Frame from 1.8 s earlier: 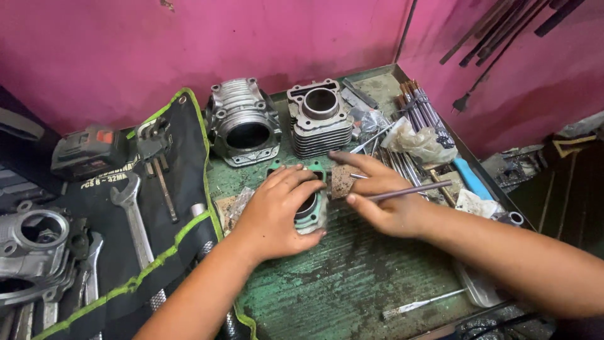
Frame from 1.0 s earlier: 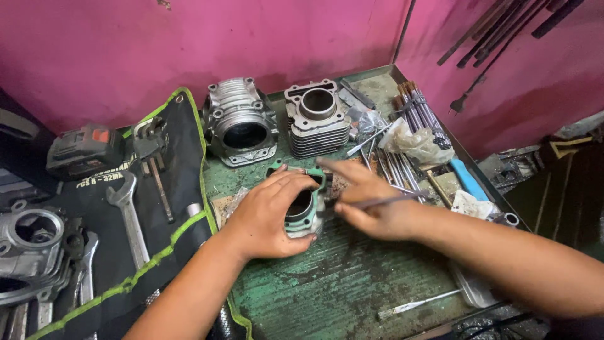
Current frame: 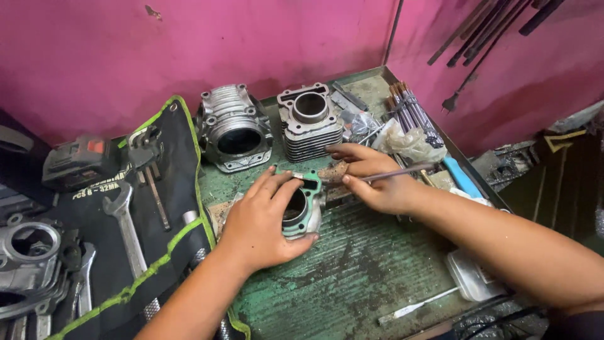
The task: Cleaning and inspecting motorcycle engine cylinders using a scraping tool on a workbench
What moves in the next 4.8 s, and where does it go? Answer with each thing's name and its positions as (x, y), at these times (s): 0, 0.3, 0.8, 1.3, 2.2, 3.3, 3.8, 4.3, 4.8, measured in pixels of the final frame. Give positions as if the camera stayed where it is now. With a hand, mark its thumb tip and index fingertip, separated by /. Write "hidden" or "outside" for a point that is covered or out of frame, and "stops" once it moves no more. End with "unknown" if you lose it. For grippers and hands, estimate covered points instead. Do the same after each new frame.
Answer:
long thin scraping tool: (381, 176) (372, 196) (369, 185) (374, 193) (376, 198) (373, 207) (372, 202) (374, 206) (376, 212)
right hand: (342, 176)/(351, 186) (334, 195)/(346, 198) (332, 182)/(343, 186) (336, 189)/(343, 194) (336, 189)/(346, 194) (337, 198)/(348, 202) (335, 193)/(347, 197) (336, 199)/(349, 204) (335, 208)/(348, 211)

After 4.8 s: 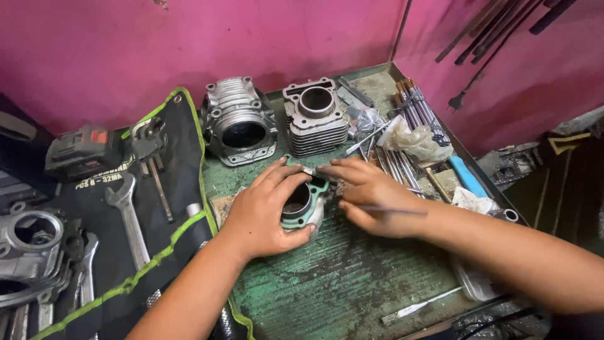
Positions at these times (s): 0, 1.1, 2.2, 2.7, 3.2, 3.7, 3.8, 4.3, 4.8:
long thin scraping tool: (382, 209) (381, 196) (381, 209) (380, 205) (380, 203) (381, 228) (380, 225) (381, 230) (381, 236)
left hand: (311, 232)/(308, 180) (310, 232)/(308, 180) (311, 231)/(308, 180) (311, 232)/(308, 180) (314, 229)/(308, 179) (310, 214)/(305, 179) (311, 212)/(308, 178) (317, 203)/(298, 169) (304, 215)/(294, 169)
right hand: (340, 204)/(353, 207) (340, 190)/(352, 193) (338, 205)/(351, 212) (339, 199)/(350, 205) (339, 201)/(349, 204) (335, 225)/(346, 223) (336, 218)/(348, 217) (334, 223)/(346, 222) (333, 229)/(343, 228)

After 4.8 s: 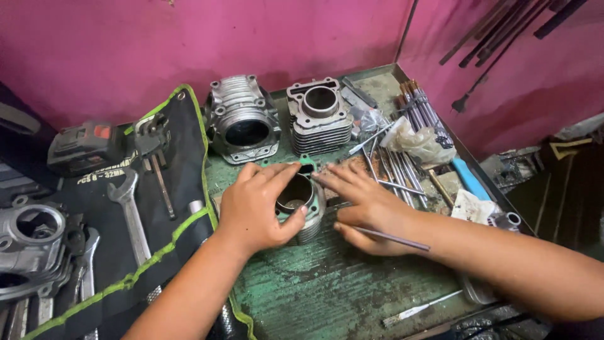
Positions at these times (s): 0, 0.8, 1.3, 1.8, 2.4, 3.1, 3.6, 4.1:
long thin scraping tool: (383, 236) (385, 230) (387, 220) (393, 214) (395, 217) (394, 217) (396, 208) (395, 221)
left hand: (306, 214)/(298, 167) (315, 201)/(293, 164) (317, 200)/(293, 163) (295, 184)/(283, 159) (305, 194)/(294, 161) (304, 194)/(293, 163) stops
right hand: (336, 228)/(346, 228) (340, 222)/(352, 228) (340, 213)/(352, 214) (343, 206)/(356, 212) (345, 205)/(357, 214) (342, 209)/(356, 219) (347, 200)/(360, 206) (342, 215)/(352, 218)

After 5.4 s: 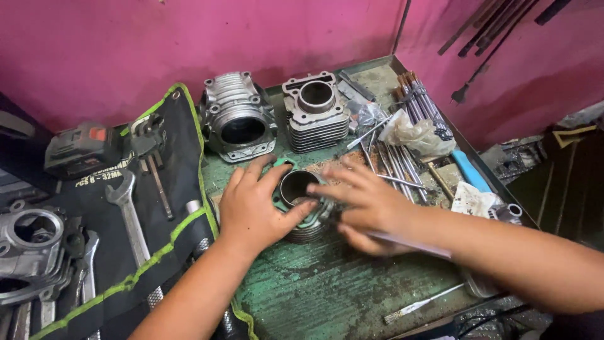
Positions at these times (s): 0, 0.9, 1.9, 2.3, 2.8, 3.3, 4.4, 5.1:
long thin scraping tool: (396, 241) (401, 225) (400, 210) (400, 193) (401, 178) (397, 178) (391, 178) (392, 183)
right hand: (340, 226)/(355, 231) (347, 214)/(362, 224) (346, 209)/(363, 216) (349, 192)/(365, 198) (349, 189)/(348, 190) (342, 196)/(344, 193) (340, 202)/(346, 206) (341, 203)/(346, 207)

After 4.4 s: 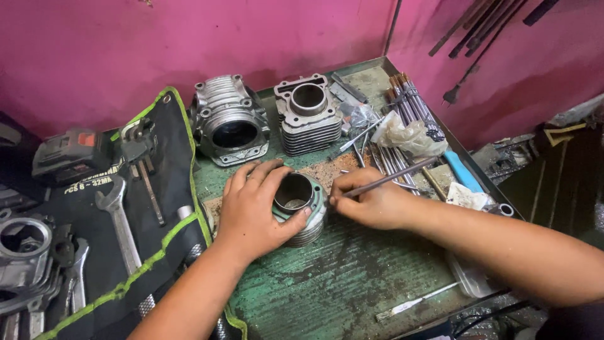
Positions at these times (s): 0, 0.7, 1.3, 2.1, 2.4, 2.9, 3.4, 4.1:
left hand: (305, 214)/(289, 171) (307, 216)/(289, 172) (314, 235)/(309, 174) (322, 226)/(312, 173) (318, 229)/(313, 176) (312, 234)/(314, 180) (309, 236)/(313, 180) (311, 240)/(315, 183)
right hand: (333, 205)/(338, 210) (333, 206)/(339, 210) (333, 208)/(338, 211) (333, 203)/(338, 205) (335, 196)/(338, 203) (334, 193)/(337, 194) (331, 209)/(342, 216) (331, 198)/(341, 202)

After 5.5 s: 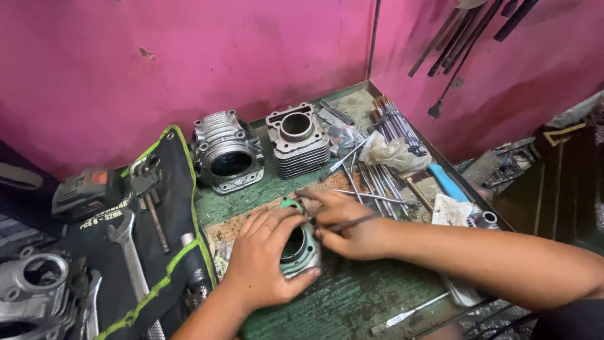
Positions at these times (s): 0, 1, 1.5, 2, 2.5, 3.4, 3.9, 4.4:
long thin scraping tool: (351, 223) (358, 210) (356, 204) (355, 204) (376, 214) (328, 211) (317, 203) (322, 191)
left hand: (319, 272)/(306, 220) (308, 272)/(307, 225) (305, 265)/(306, 224) (304, 265)/(306, 222) (298, 261)/(293, 215) (293, 265)/(291, 218) stops
right hand: (318, 233)/(325, 238) (315, 225)/(331, 232) (315, 228)/(339, 235) (313, 222)/(326, 232) (320, 225)/(333, 222) (313, 234)/(308, 232) (312, 232)/(310, 232) (313, 236)/(316, 234)

